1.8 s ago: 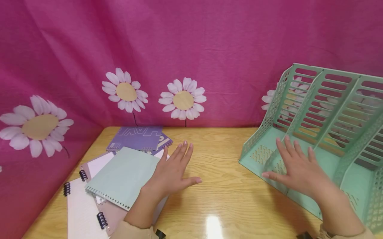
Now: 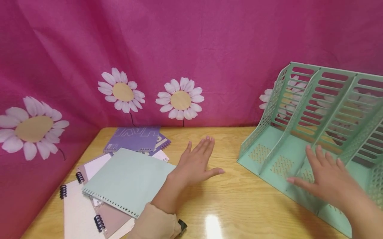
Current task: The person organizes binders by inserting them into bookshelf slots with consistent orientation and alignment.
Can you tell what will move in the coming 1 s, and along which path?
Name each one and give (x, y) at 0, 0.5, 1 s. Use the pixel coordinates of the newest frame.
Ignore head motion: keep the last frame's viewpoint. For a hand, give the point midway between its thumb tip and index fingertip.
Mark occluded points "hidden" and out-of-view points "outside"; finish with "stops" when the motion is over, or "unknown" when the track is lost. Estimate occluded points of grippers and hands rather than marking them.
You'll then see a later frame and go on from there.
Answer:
left hand: (220, 152) (233, 149) (236, 147)
right hand: (297, 159) (305, 161) (317, 166)

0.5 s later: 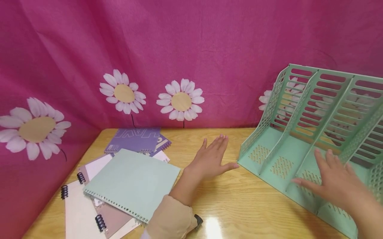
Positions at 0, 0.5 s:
right hand: (304, 161) (316, 166)

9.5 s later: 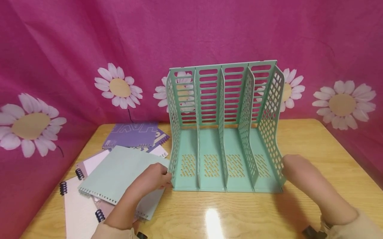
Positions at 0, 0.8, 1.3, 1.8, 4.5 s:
left hand: (169, 177) (149, 171) (110, 177) (97, 186) (97, 183)

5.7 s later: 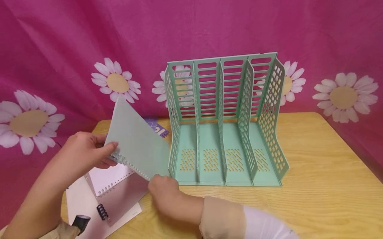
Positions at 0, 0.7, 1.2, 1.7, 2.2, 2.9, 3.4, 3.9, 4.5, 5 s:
mint green spiral binder: (136, 141) (150, 135) (151, 132) (151, 129) (149, 129) (150, 130) (150, 129) (151, 130) (152, 132) (151, 134)
left hand: (124, 145) (141, 144) (143, 144) (149, 142) (153, 137) (153, 142) (153, 143) (155, 145) (162, 149) (163, 151)
right hand: (164, 185) (163, 186) (158, 173) (158, 164) (162, 162) (161, 162) (162, 163) (164, 169) (164, 172) (174, 170)

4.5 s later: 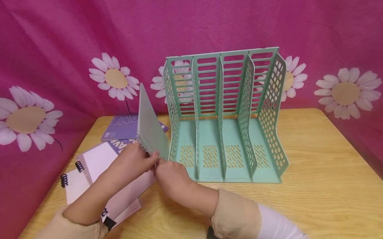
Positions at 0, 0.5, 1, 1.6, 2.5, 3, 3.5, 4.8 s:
mint green spiral binder: (151, 129) (150, 131) (152, 131) (151, 132) (144, 132) (130, 126) (118, 117) (127, 115)
left hand: (161, 146) (162, 148) (164, 151) (162, 151) (149, 152) (138, 146) (128, 139) (137, 143)
right hand: (163, 169) (173, 167) (193, 154) (228, 142) (274, 146) (283, 158) (284, 160) (287, 160)

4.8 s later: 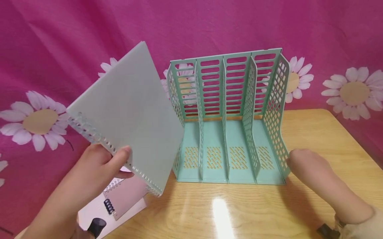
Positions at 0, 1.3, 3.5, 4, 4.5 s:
mint green spiral binder: (132, 117) (202, 112) (276, 106) (278, 109) (281, 112)
left hand: (141, 144) (201, 142) (272, 134) unknown

